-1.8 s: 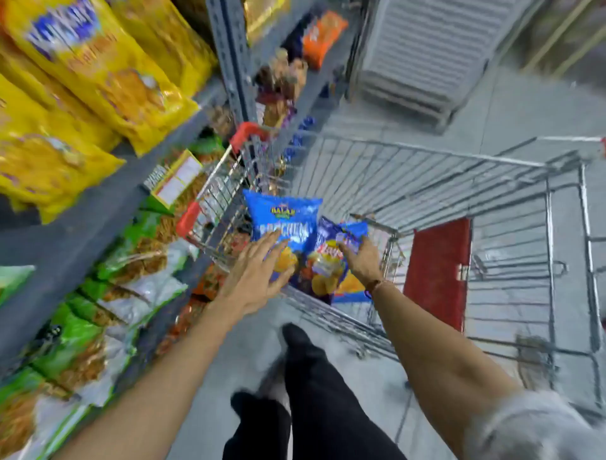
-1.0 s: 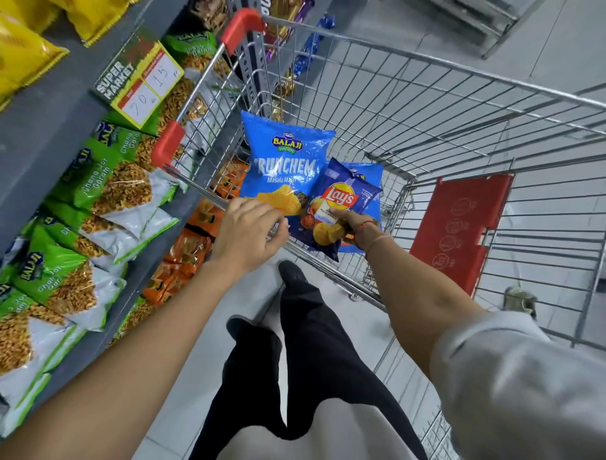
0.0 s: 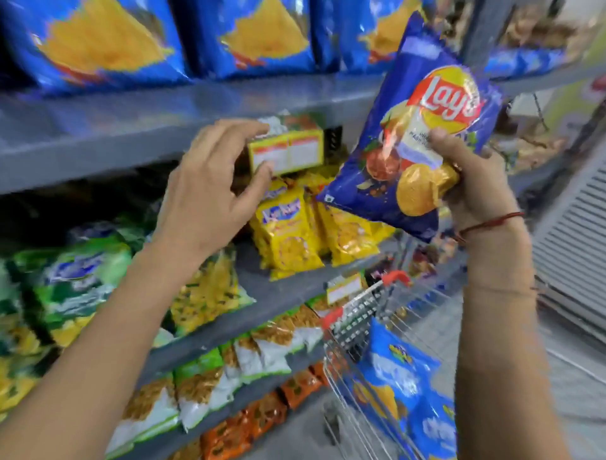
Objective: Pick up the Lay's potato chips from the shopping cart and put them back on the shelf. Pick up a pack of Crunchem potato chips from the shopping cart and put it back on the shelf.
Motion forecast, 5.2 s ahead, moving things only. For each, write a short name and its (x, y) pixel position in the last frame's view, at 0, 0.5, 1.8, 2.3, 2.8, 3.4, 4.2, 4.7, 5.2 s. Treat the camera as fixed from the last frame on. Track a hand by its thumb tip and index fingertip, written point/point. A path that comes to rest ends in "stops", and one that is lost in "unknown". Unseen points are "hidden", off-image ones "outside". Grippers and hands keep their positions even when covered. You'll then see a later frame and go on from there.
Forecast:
dark blue Lay's chip bag: (417, 138) outside outside stops
blue Balaji Crunchem chip bag: (390, 377) (390, 377) (390, 377) (390, 377) (392, 362) (387, 368) (451, 300) (490, 114) outside
left hand: (267, 162)/(261, 132) outside outside (371, 268)/(373, 263) (385, 361)/(373, 337) (381, 372)/(369, 354) (444, 301)/(437, 287) (481, 104)/(470, 82) outside
right hand: (428, 134)/(428, 131) outside outside (421, 248)/(427, 248) (410, 379)/(422, 387) (392, 384)/(405, 386) (471, 316)/(477, 310) (559, 113)/(550, 105) outside

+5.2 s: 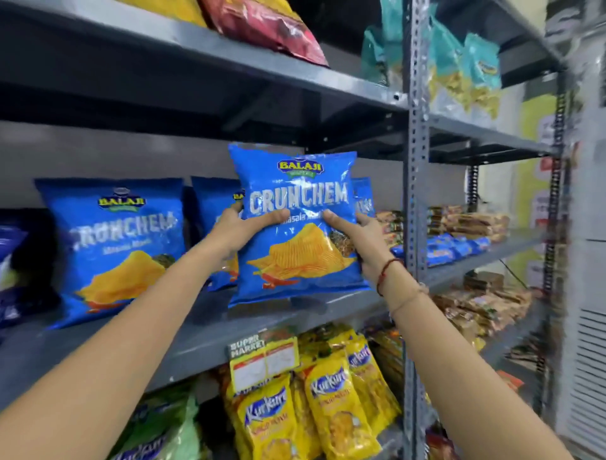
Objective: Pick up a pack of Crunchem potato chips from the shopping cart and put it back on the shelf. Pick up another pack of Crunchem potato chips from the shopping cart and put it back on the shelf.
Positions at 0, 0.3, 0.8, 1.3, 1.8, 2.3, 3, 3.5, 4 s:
blue Balaji Crunchem chip bag: (298, 224) (264, 241) (217, 252) stops
blue Balaji Crunchem chip bag: outside outside outside outside outside outside outside (471, 407) (301, 234)
left hand: (287, 211)/(269, 205) (259, 227)/(241, 226) (271, 231)/(238, 211) outside outside outside outside (447, 402)/(441, 395) (277, 232)/(277, 227)
right hand: (321, 217)/(327, 218) (286, 225)/(305, 226) (331, 246)/(341, 242) outside outside outside outside (503, 410)/(509, 419) (330, 222)/(334, 228)

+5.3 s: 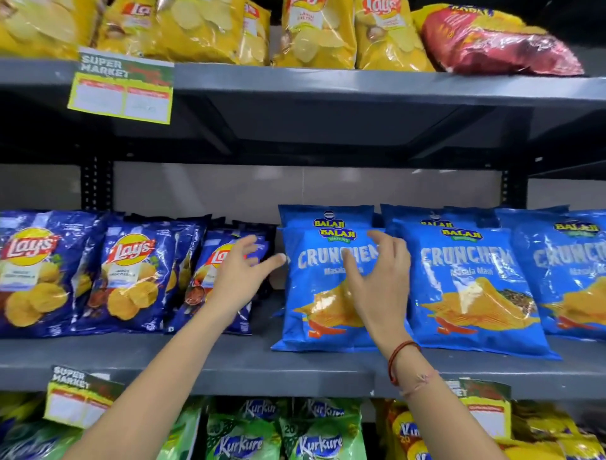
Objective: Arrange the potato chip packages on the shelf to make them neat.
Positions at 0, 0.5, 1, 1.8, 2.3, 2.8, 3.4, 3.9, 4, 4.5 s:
blue Balaji Crunchem chip bag: (329, 287) (329, 287) (329, 287) (331, 287) (336, 270) (328, 273) (332, 282) (340, 265) stops
left hand: (283, 254)/(257, 236) (204, 307)/(190, 287) (195, 316)/(184, 285) (305, 262)/(269, 255) (331, 272)/(306, 247) (319, 282)/(285, 244) (316, 242)/(266, 239) (332, 243)/(297, 221) (329, 249)/(292, 231) (325, 232)/(286, 211)
right hand: (347, 250)/(369, 233) (228, 282)/(249, 285) (224, 281)/(237, 271) (358, 254)/(387, 243) (356, 253)/(373, 253) (351, 262)/(373, 252) (374, 276)/(388, 269) (359, 277)/(379, 259) (357, 280)/(378, 260) (385, 268)/(412, 243)

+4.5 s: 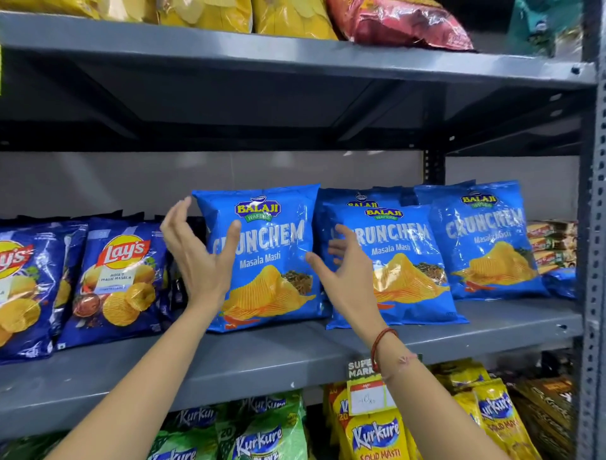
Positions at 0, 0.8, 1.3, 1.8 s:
blue Balaji Crunchem chip bag: (396, 266) (385, 260) (385, 247) (394, 244)
left hand: (237, 220)/(193, 199) (381, 241)/(365, 250) (377, 244)/(353, 241) (386, 249)/(344, 222)
right hand: (306, 253)/(334, 225) (414, 262)/(408, 256) (406, 258)/(406, 245) (423, 244)/(441, 232)

